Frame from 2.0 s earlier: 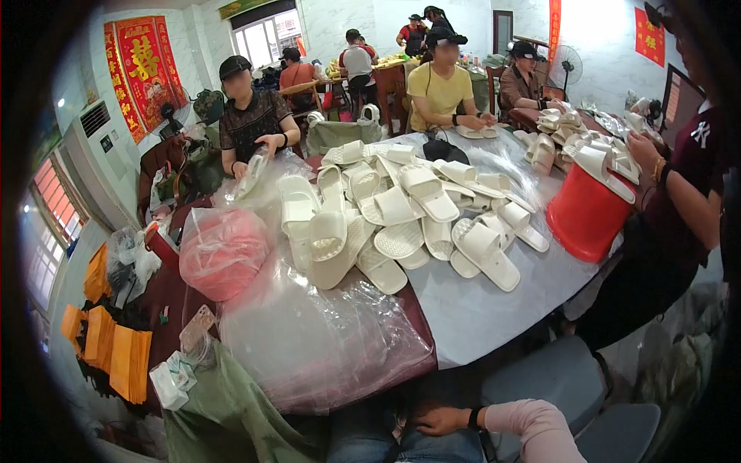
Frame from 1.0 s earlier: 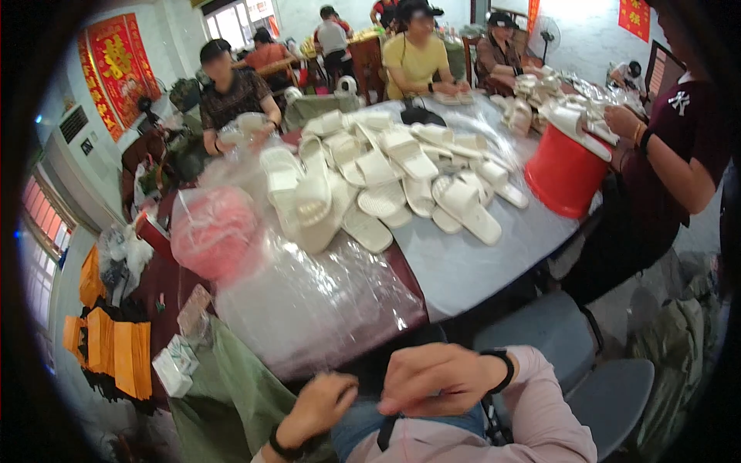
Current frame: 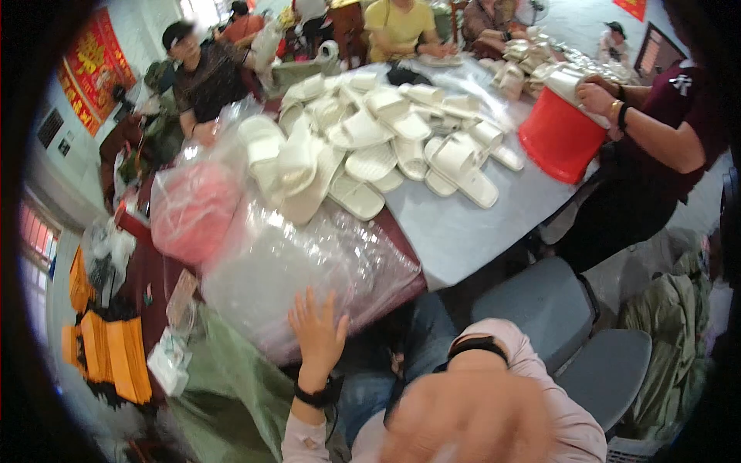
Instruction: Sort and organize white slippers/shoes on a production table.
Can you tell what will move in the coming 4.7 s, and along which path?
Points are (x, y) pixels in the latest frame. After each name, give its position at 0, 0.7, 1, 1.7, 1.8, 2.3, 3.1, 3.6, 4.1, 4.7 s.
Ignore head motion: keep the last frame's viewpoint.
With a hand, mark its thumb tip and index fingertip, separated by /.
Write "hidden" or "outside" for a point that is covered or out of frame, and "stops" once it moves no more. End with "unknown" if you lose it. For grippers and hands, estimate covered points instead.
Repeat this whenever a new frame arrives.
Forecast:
left hand: (343, 319)/(329, 294) (350, 318)/(329, 295) (352, 317)/(330, 295) (353, 314)/(334, 294) (353, 314)/(333, 294) (352, 314)/(333, 294) (353, 314)/(332, 293) (353, 313)/(329, 294) stops
right hand: outside (339, 310)/(332, 289) (344, 304)/(336, 288) stops

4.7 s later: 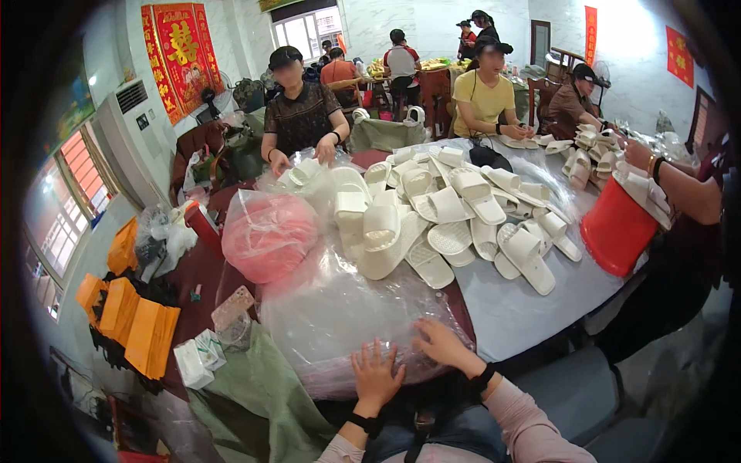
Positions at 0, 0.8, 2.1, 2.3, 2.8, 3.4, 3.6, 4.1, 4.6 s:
white slide slipper: (477, 196) (477, 196) (463, 208) (444, 214) (421, 259) (399, 311) (413, 293) (410, 295) (406, 295)
white slide slipper: (445, 206) (445, 206) (433, 233) (396, 308) (406, 299) (385, 342) stops
right hand: (419, 337)/(419, 315) (487, 226)/(495, 212) (506, 234)/(494, 230) (502, 249)/(485, 238) (478, 287)/(461, 277) (440, 322)/(425, 318) (446, 312)/(433, 308) (433, 323)/(446, 300) (387, 337)/(383, 325)

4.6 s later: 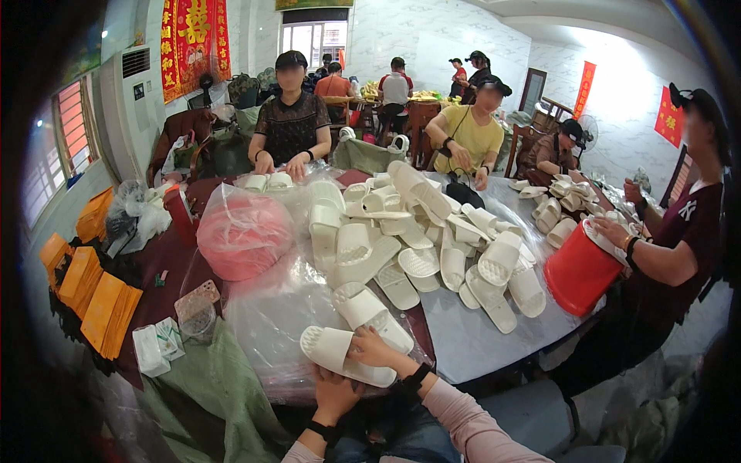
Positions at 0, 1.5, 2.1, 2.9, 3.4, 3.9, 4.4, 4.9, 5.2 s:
white slide slipper: (370, 316) (398, 356) (372, 373) (342, 386) (351, 383) (363, 384) (393, 362) (390, 351) (405, 336)
white slide slipper: (345, 355) (398, 401) (377, 419) (347, 426) (359, 424) (373, 428) (374, 400) (357, 383) (367, 352)
clear plastic bag: hidden (314, 330) (314, 330) (329, 326) (338, 326) (328, 329) (331, 328) (351, 323) (380, 327)
left hand: (365, 383)/(353, 359) (370, 365)/(362, 340) (303, 372)/(300, 353) (287, 341)/(285, 341) (305, 349)/(306, 350) (312, 354)/(315, 349) (331, 371)/(331, 361) (364, 388)/(371, 370) (398, 423)/(405, 406)
right hand: (349, 354)/(345, 342) (415, 411)/(405, 386) (396, 424)/(384, 404) (366, 430)/(348, 411) (376, 428)/(359, 408) (393, 431)/(372, 413) (390, 409)/(382, 392) (369, 405)/(372, 388) (373, 384)/(380, 362)

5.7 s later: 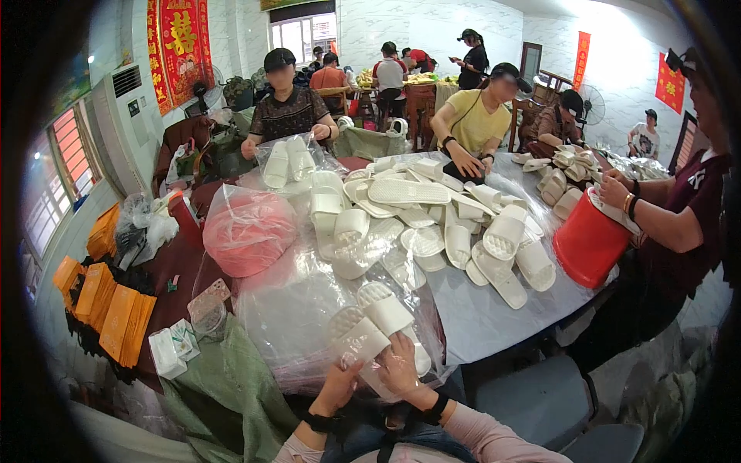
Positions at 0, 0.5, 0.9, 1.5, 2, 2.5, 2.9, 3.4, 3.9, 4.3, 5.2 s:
white slide slipper: (391, 318) (383, 313) (385, 314) (381, 321) (378, 311) (381, 315) (381, 314) (384, 314) (385, 307) (382, 304) (382, 311)
white slide slipper: (362, 344) (342, 327) (342, 315) (337, 315) (340, 317) (341, 316) (340, 314) (343, 316) (344, 314) (342, 313) (336, 311)
clear plastic bag: (376, 322) (369, 314) (369, 314) (366, 320) (366, 320) (368, 324) (372, 325) (370, 321) (366, 317) stops
left hand: (360, 362)/(354, 347) (343, 350)/(350, 344) (353, 361)/(355, 348) (343, 360)/(349, 352) (363, 360)/(358, 350) (358, 361)/(357, 351) (357, 359)/(357, 350) (360, 361)/(361, 354) (354, 368)/(356, 356) (330, 346)/(355, 345) (352, 376)/(356, 370)
right hand: (375, 359)/(377, 343) (365, 367)/(360, 346) (360, 358)/(357, 337) (386, 378)/(376, 354) (380, 362)/(382, 340) (384, 409)/(375, 389) (431, 350)/(434, 349) (403, 364)/(401, 369) (360, 364)/(362, 361) (354, 372)/(356, 365) (357, 391)/(354, 384)

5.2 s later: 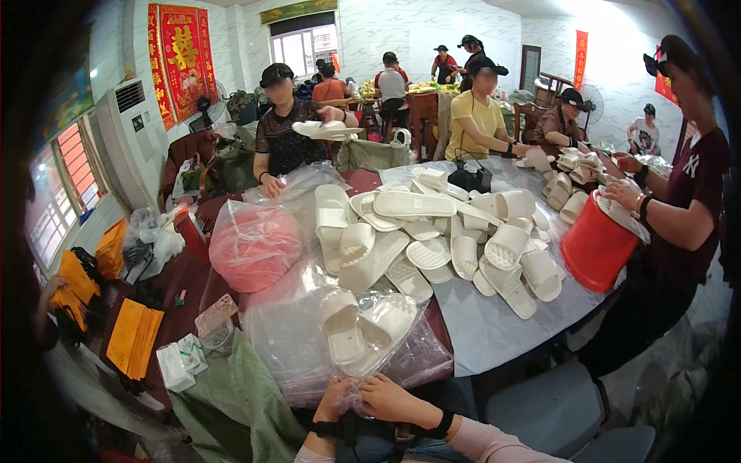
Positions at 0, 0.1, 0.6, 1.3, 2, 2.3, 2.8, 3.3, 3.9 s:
white slide slipper: (388, 324) (384, 324) (382, 323) (387, 322) (393, 329) (401, 323) (381, 322) (185, 364) (224, 422)
white slide slipper: (342, 325) (339, 326) (338, 325) (344, 326) (352, 329) (363, 334) (345, 341) (178, 402) (231, 438)
clear plastic bag: (367, 332) (365, 333) (363, 333) (368, 332) (372, 337) (384, 336) (368, 336) (186, 381) (229, 418)
left hand: (359, 390)/(362, 384) (360, 391)/(363, 383) (357, 376)/(361, 370) (363, 371)/(372, 371) (378, 387)/(383, 384) (386, 375)/(394, 373) (372, 378)/(374, 372) (261, 396)/(280, 394) (212, 399)/(222, 387)
right hand: (363, 405)/(361, 397) (365, 403)/(363, 397) (381, 376)/(379, 374) (377, 381)/(380, 373) (378, 388)/(374, 375) (394, 380)/(390, 366) (390, 376)/(391, 357) (384, 370)/(384, 346) (384, 370)/(385, 347)

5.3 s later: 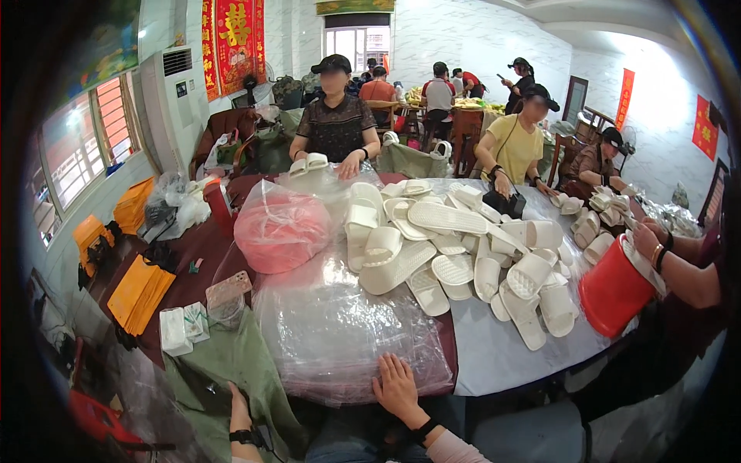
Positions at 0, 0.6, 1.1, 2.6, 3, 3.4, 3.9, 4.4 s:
left hand: (225, 382)/(241, 380) (256, 373)/(250, 379) (342, 367)/(331, 351) (371, 374)/(367, 356) stops

